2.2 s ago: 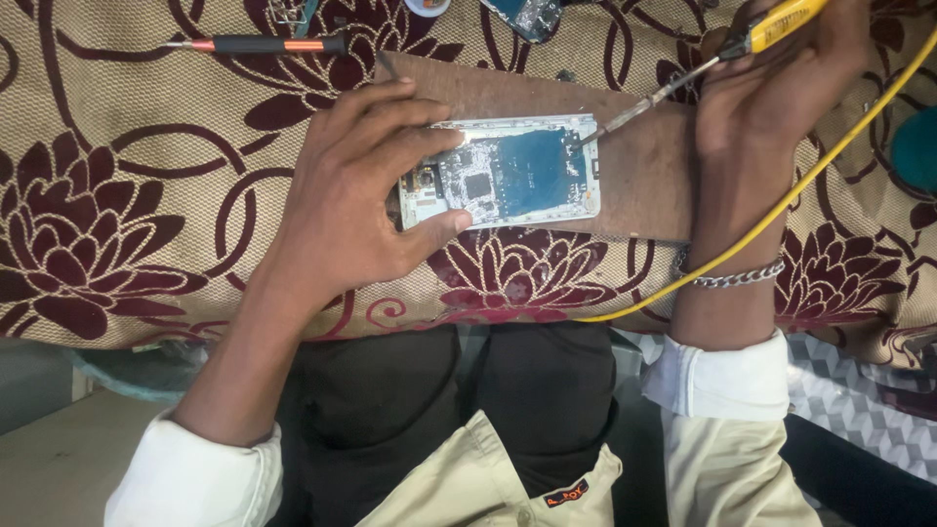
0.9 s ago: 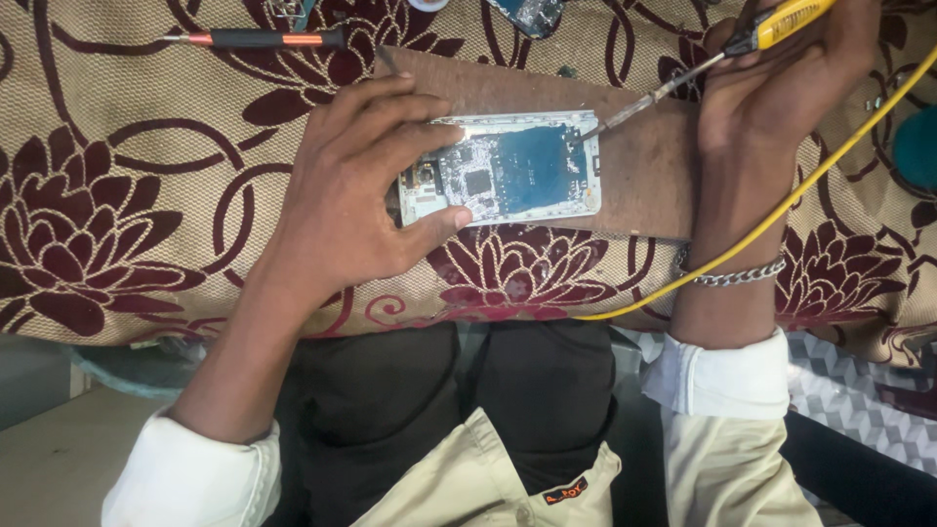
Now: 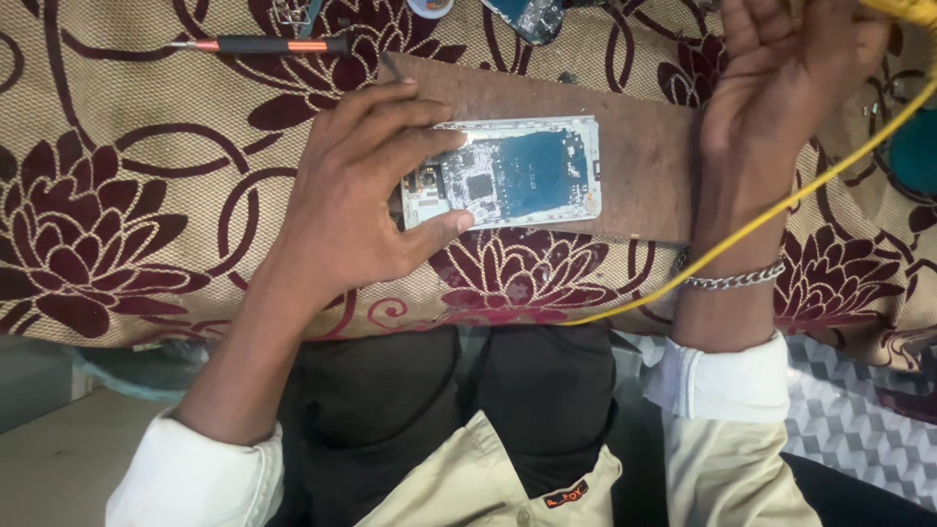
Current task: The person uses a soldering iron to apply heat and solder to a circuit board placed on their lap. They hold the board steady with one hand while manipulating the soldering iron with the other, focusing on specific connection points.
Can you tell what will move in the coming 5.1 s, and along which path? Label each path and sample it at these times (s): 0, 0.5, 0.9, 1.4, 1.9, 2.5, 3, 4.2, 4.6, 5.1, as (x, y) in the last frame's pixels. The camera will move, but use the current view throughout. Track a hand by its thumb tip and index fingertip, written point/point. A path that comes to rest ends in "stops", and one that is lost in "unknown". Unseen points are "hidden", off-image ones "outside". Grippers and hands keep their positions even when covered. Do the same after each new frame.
yellow soldering iron: (896, 7) outside (834, 1) (820, 3) (806, 2) (804, 2) (797, 1) (800, 7) (799, 7) (782, 6)

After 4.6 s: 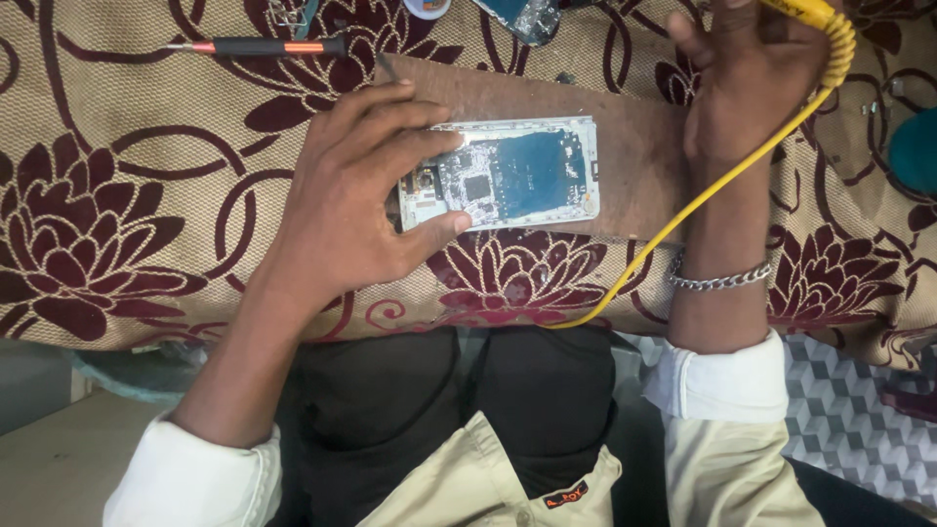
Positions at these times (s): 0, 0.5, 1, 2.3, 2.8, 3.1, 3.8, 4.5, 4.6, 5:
yellow soldering iron: (794, 7) (776, 7) (770, 6) (796, 7) outside outside (785, 61) (783, 49) stops
right hand: outside outside outside outside outside outside (929, 1)/(835, 22) (926, 4)/(830, 27) outside/(831, 20) outside/(834, 22)

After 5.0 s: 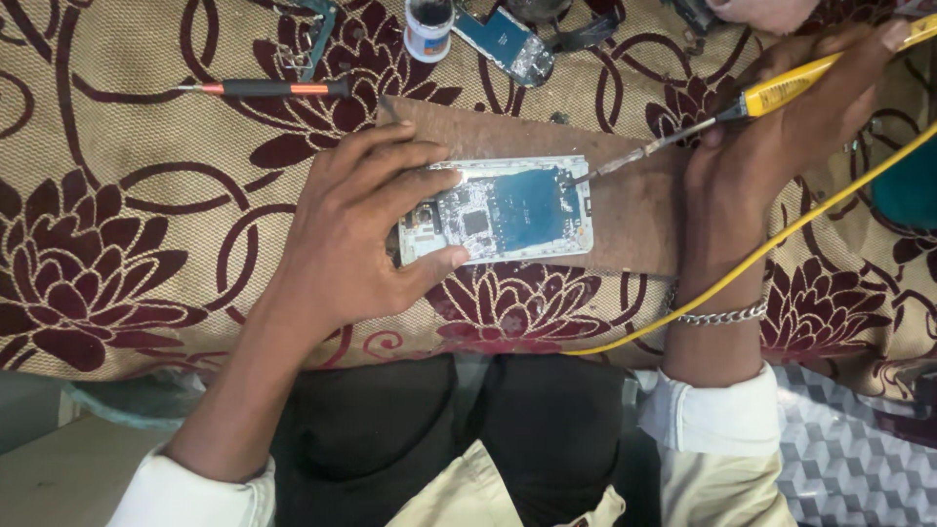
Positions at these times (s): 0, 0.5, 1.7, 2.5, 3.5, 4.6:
right hand: (898, 50)/(817, 71) (897, 59)/(815, 79) (873, 46)/(803, 63) (884, 49)/(803, 74) (884, 50)/(807, 74) (891, 56)/(818, 72)

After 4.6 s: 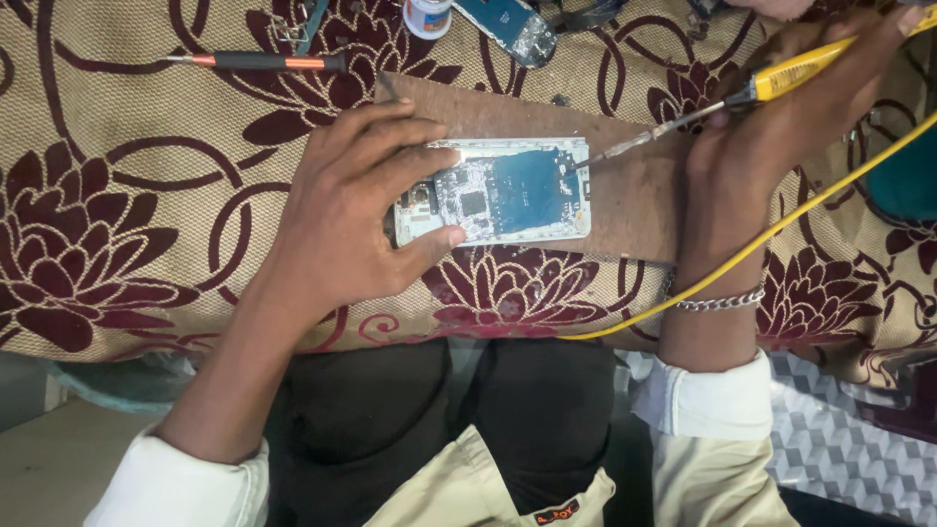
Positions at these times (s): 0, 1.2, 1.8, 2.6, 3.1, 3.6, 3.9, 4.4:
yellow soldering iron: (776, 81) (786, 69) (767, 67) (769, 64) (769, 66) (757, 71) (759, 72) (765, 67)
left hand: (449, 237)/(447, 161) (456, 235)/(449, 150) (468, 234)/(459, 151) (470, 229)/(461, 149) (468, 224)/(464, 154) (473, 221)/(465, 150) stops
right hand: (901, 39)/(825, 56) (919, 8)/(831, 28) (896, 2)/(821, 17) outside/(819, 12) outside/(821, 17) (884, 13)/(809, 23) (886, 17)/(811, 27) (894, 12)/(812, 31)

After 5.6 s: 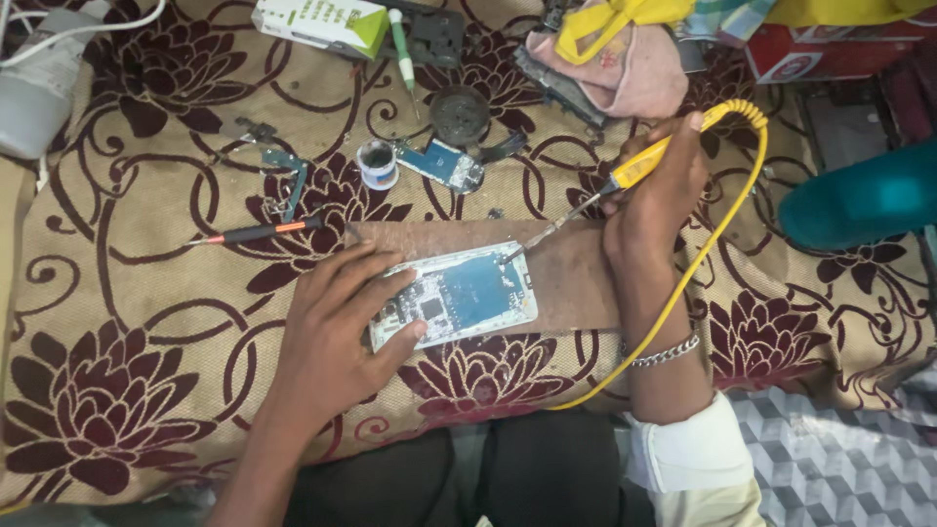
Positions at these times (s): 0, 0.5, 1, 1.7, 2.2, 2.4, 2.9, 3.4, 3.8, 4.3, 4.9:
left hand: (420, 328)/(405, 276) (415, 318)/(405, 272) (416, 321)/(404, 271) (435, 352)/(409, 270) (439, 367)/(411, 273) (433, 358)/(412, 274) (427, 348)/(406, 270) (427, 341)/(402, 267) stops
right hand: (702, 117)/(655, 136) (701, 118)/(654, 135) (701, 114)/(654, 134) (702, 117)/(656, 139) (700, 114)/(654, 134) (700, 114)/(653, 136) (689, 111)/(648, 134) (677, 114)/(639, 136) (690, 114)/(646, 134) (696, 114)/(651, 135) (687, 116)/(643, 136)

